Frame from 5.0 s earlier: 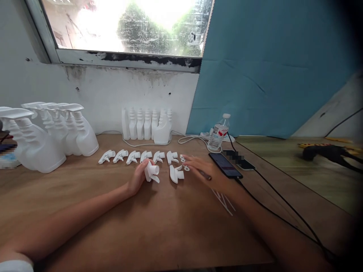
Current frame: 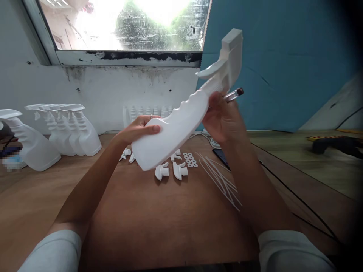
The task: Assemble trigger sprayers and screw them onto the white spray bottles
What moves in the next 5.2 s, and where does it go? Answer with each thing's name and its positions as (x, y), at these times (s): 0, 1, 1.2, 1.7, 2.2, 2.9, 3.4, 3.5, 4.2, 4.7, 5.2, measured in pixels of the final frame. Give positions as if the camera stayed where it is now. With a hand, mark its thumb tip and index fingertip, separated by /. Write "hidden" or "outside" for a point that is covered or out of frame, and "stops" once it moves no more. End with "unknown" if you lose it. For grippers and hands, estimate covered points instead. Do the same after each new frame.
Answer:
white spray bottle body: (167, 136) (146, 124) (149, 127) stops
white trigger sprayer head: (228, 59) (321, 44) (341, 40) (326, 41) (207, 120) (169, 185) (158, 176) (156, 177) (159, 183) (163, 188) (157, 183)
small clear-handled screwdriver: (231, 96) (302, 85) (299, 86) (286, 91) (238, 129) (191, 178) (219, 146) (226, 141) (196, 181) (197, 188) (191, 187)
thin white dip tube: hidden (270, 86) (266, 91) (256, 105) (243, 137) (224, 181) hidden hidden hidden hidden hidden
left hand: (160, 128)/(164, 128) (145, 124)/(142, 123) (145, 127)/(144, 127) (144, 128)/(142, 127) (150, 137)/(149, 136) (170, 183)/(172, 188) (155, 165)/(161, 177) (154, 164)/(159, 179) (160, 170)/(159, 182) (169, 175)/(164, 185) (160, 169)/(158, 181)
right hand: (214, 92)/(200, 91) (343, 57)/(316, 57) (349, 52)/(328, 51) (338, 48)/(312, 50) (216, 124)/(211, 126) (179, 183)/(179, 184) (210, 142)/(212, 146) (215, 137)/(216, 144) (187, 178)/(183, 183) (188, 184)/(186, 194) (183, 184)/(176, 193)

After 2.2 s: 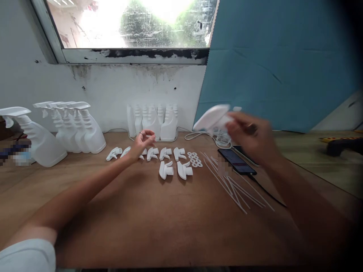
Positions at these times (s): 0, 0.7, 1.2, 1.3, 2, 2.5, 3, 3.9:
white trigger sprayer head: (214, 119) (174, 184) (162, 176) (160, 176) (163, 182) (167, 187) (161, 183) (158, 178)
small clear-handled screwdriver: (248, 128) (196, 179) (225, 146) (233, 141) (202, 182) (203, 189) (196, 188) (191, 194)
thin white dip tube: (253, 137) (232, 183) hidden hidden hidden hidden hidden hidden
left hand: (155, 136)/(153, 134) (175, 183)/(176, 188) (159, 164)/(165, 176) (158, 163)/(163, 178) (164, 169)/(163, 182) (173, 175)/(168, 184) (164, 169)/(162, 181) (160, 164)/(160, 180)
right hand: (225, 123)/(219, 125) (184, 183)/(184, 184) (216, 142)/(218, 146) (221, 136)/(222, 144) (192, 178)/(188, 183) (194, 185)/(191, 195) (188, 184)/(181, 193) (184, 189)/(173, 192)

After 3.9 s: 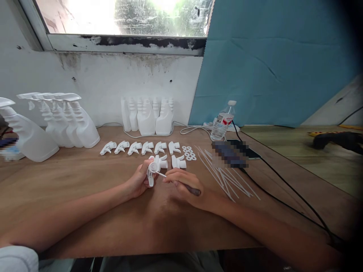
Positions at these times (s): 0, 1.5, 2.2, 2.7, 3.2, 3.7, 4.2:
white trigger sprayer head: (152, 171) (156, 173) (158, 177) stops
small clear-handled screwdriver: (183, 185) (182, 203) (210, 157) (214, 151) (213, 152) stops
left hand: (154, 157)/(154, 172) (156, 157)/(157, 173) (160, 162)/(158, 175) stops
right hand: (176, 181)/(166, 183) (171, 197)/(161, 189) (199, 158)/(197, 166) (201, 153)/(198, 162) (201, 153)/(201, 163) (200, 155)/(195, 162) (202, 152)/(198, 158)

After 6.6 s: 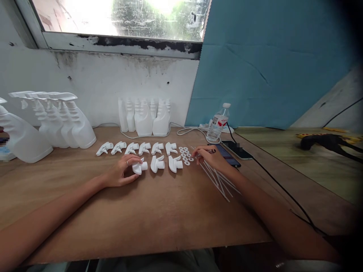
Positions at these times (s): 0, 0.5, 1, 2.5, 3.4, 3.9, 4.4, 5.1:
white spray bottle body: (28, 142) (28, 142) (28, 142) (83, 115) (124, 150) (119, 115) (129, 120) (127, 119)
white trigger sprayer head: (2, 102) (2, 102) (2, 102) (144, 119) (179, 130) (225, 130) (232, 132) (226, 133)
small clear-handled screwdriver: (210, 151) (209, 151) (209, 153) (192, 146) (220, 144) (234, 143) (238, 143) (240, 140)
thin white dip tube: hidden hidden hidden hidden hidden (186, 118) (195, 118) (201, 96)
left hand: (138, 174)/(143, 164) (136, 174)/(146, 164) (131, 174)/(144, 164) (84, 135)/(73, 122) (120, 142)/(128, 136) (113, 118)/(112, 113) (124, 124)/(123, 119) (130, 126)/(128, 121)
right hand: (198, 152)/(194, 157) (198, 152)/(193, 158) (198, 153)/(193, 158) (185, 131)/(174, 138) (178, 139)/(170, 137) (220, 132)/(222, 124) (225, 135)/(229, 127) (221, 133)/(223, 131)

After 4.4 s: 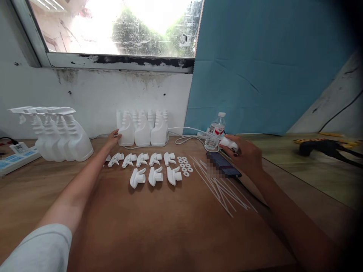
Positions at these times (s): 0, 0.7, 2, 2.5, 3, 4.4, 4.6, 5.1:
white trigger sprayer head: (228, 143) (221, 145) (142, 197) (140, 190) (142, 195) (144, 201) (142, 199) (141, 195)
small clear-handled screwdriver: (235, 153) (237, 151) hidden (222, 149) (184, 202) (181, 211) (178, 215) (178, 213)
thin white dip tube: (192, 128) (196, 108) hidden hidden hidden hidden hidden hidden
left hand: (122, 135)/(121, 130) (127, 138)/(126, 133) (149, 198)/(151, 198) (139, 179)/(145, 182) (146, 187)/(146, 188) (151, 194)/(147, 192) (149, 191)/(144, 189) (144, 187)/(144, 186)
right hand: (222, 145)/(225, 137) (217, 144)/(219, 142) unknown

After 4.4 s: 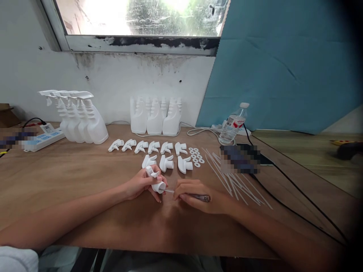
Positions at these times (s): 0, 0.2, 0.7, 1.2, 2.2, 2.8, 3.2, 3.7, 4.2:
white trigger sprayer head: (157, 183) (155, 180) (154, 177) (158, 180) (131, 155) (133, 162) stops
small clear-handled screwdriver: (192, 196) (189, 199) (189, 197) (186, 205) (226, 161) (228, 159) (228, 159) (227, 158) (188, 138)
small white ring gasket: hidden hidden hidden (162, 184) (206, 163) (204, 166) stops
left hand: (163, 177)/(158, 176) (161, 174)/(157, 173) (157, 171)/(156, 170) (158, 170)/(159, 172) (136, 153)/(132, 147) (136, 157)/(132, 158) (136, 157)/(128, 163) (110, 136)/(106, 141) unknown
right hand: (182, 196)/(176, 202) (182, 203)/(172, 205) (182, 198)/(172, 200) (177, 200)/(163, 192) (210, 159)/(204, 163) (213, 156)/(207, 163) (212, 156)/(210, 166) (212, 155)/(210, 166) (175, 134)/(172, 141)

